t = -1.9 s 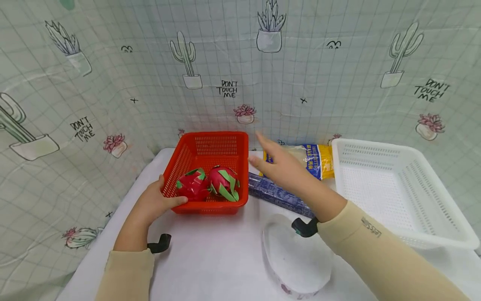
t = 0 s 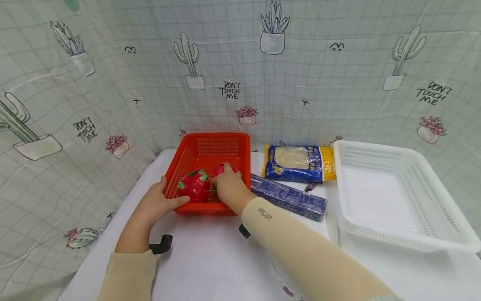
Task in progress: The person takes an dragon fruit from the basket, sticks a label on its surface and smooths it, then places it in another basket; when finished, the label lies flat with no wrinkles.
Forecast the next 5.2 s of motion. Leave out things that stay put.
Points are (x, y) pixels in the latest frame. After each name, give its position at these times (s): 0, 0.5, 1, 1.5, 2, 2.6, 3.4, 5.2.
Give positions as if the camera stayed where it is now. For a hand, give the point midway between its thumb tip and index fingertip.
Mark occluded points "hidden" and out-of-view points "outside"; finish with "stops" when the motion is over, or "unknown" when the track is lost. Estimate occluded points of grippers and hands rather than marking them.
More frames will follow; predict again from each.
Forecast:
red dragon fruit with green leaves: (223, 177) (220, 176) (223, 166) (263, 166) (309, 238) (305, 238) (297, 238) (339, 232)
right hand: (218, 185) (217, 182) (222, 169) (265, 172) (307, 229) (298, 222) (291, 242) (385, 230)

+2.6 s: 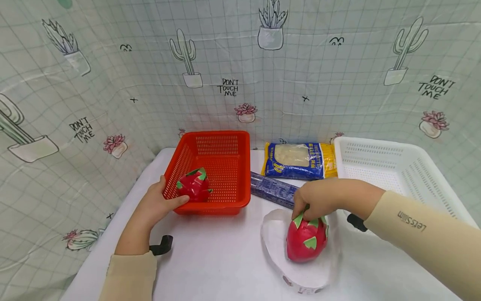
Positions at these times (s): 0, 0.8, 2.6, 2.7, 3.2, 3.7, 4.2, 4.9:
red dragon fruit with green leaves: (306, 238) (296, 238) stops
white strip of fruit labels: (302, 288) (302, 288) hidden hidden (306, 264) (305, 264) (330, 261) (325, 259)
white dragon fruit label sticker: hidden hidden hidden hidden (302, 186) (298, 189) (309, 193) (305, 197)
right hand: (299, 221) (292, 241) (387, 228) (387, 227) (334, 192) (302, 177) (308, 179) (307, 185)

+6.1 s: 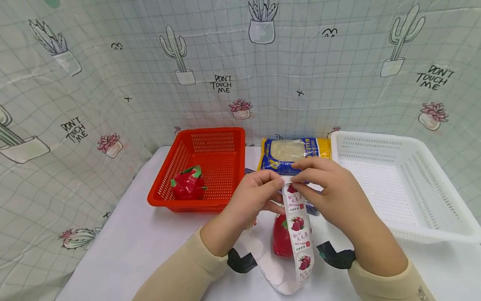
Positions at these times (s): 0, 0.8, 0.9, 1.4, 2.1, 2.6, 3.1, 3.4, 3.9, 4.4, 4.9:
red dragon fruit with green leaves: (283, 236) (283, 236) (283, 236) (294, 233) (282, 215) stops
white strip of fruit labels: (304, 263) (308, 276) (317, 282) (269, 272) stops
white dragon fruit label sticker: (294, 197) (326, 170) (324, 169) (318, 178) (300, 206) (288, 212) stops
left hand: (287, 182) (294, 203) (302, 218) (302, 235) (285, 212) stops
right hand: (293, 184) (336, 164) (341, 162) (331, 169) (302, 192) (289, 204) (285, 207) (286, 208) (285, 201) (286, 202) (286, 205)

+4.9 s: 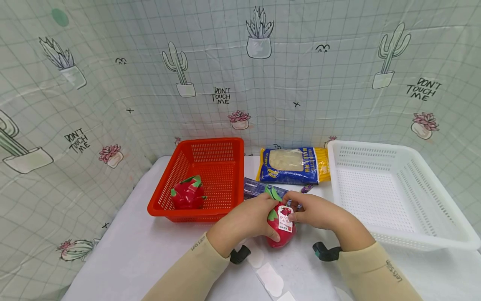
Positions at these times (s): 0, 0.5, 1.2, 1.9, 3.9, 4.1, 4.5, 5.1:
red dragon fruit with green leaves: (280, 226) (280, 226) (278, 226) (287, 223) (405, 217) (405, 217) (406, 216) (408, 215)
white dragon fruit label sticker: (286, 219) (285, 219) (287, 222) hidden hidden hidden hidden (415, 209)
left hand: (281, 220) (281, 221) (272, 198) (265, 183) (355, 202) (354, 202) (355, 202) (291, 184)
right hand: (285, 212) (286, 212) (277, 200) (274, 215) (384, 213) (383, 213) unknown

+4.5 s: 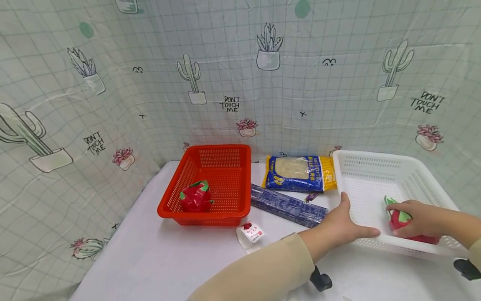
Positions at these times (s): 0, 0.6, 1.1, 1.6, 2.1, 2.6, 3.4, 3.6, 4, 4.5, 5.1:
red dragon fruit with green leaves: (195, 197) (195, 197) (195, 197) (195, 197) (193, 197) (193, 195) (191, 196) (191, 196) (192, 195) (191, 188) (206, 172)
left hand: (360, 209) (298, 190) (193, 178) (178, 190) stops

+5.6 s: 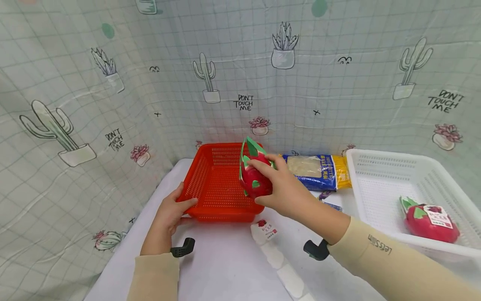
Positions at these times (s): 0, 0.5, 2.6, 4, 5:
red dragon fruit with green leaves: (256, 174) (298, 206) (315, 238) stops
white strip of fruit labels: (282, 266) (282, 266) (282, 266) (330, 246) (323, 234)
left hand: (194, 189) (194, 188) outside (322, 188) (296, 167)
right hand: (253, 180) (293, 213) (384, 243) (344, 204) (308, 196)

